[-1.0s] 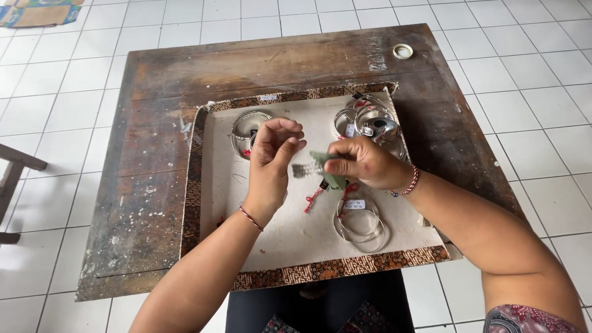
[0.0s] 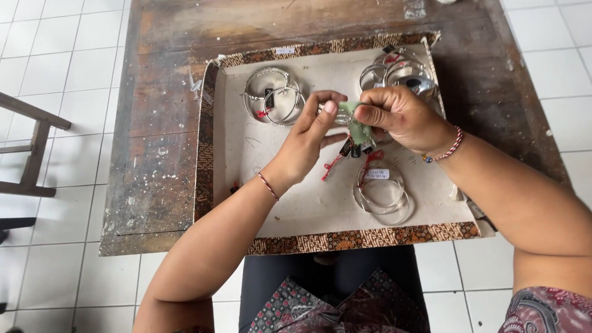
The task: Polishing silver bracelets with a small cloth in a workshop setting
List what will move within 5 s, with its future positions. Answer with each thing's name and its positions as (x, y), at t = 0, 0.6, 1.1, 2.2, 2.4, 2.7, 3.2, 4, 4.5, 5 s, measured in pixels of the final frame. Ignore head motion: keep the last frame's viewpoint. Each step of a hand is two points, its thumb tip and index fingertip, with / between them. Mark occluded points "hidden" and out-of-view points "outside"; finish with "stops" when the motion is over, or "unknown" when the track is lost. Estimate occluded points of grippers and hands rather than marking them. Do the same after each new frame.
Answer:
small green polishing cloth: (357, 125) (357, 128) (357, 129) (358, 123) (358, 117) (363, 103) (349, 132) (355, 119) (351, 126) (354, 126)
left hand: (331, 103)/(343, 96) (326, 99)/(342, 96) (327, 102)/(338, 97) (334, 112)/(341, 108) (334, 109)/(341, 105) (331, 104)/(337, 102) (340, 113)/(343, 106) (337, 106)/(346, 99) (332, 105)/(343, 98) (335, 107)/(341, 97)
right hand: (357, 112)/(363, 127) (349, 129)/(350, 127) (348, 133)/(348, 136) (360, 104)/(363, 127) (362, 105)/(359, 119) (384, 96)/(364, 90) (349, 127)/(353, 133) (355, 107)/(367, 124) (353, 117)/(368, 130) (357, 120)/(365, 124)

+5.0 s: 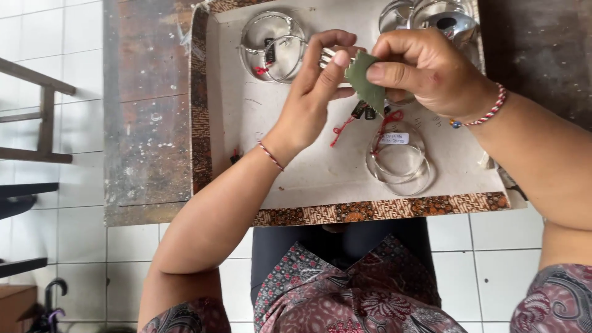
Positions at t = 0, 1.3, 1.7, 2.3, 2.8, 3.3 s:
small green polishing cloth: (365, 80) (367, 79) (370, 81) (373, 77) (381, 79) (373, 72)
bunch of silver bracelets with black tags and red string: (348, 65) (355, 68) (352, 67) (359, 65) (362, 70) (356, 63)
left hand: (341, 57)/(350, 43) (346, 58)/(353, 39) (348, 61)/(353, 49) (335, 47)/(352, 47) (354, 62)/(362, 54) (343, 53)/(353, 52)
right hand: (369, 73)/(379, 77) (373, 68)/(373, 63) (374, 69)/(381, 79) (369, 72)/(380, 71) (373, 64)/(394, 76) (369, 60)/(388, 74)

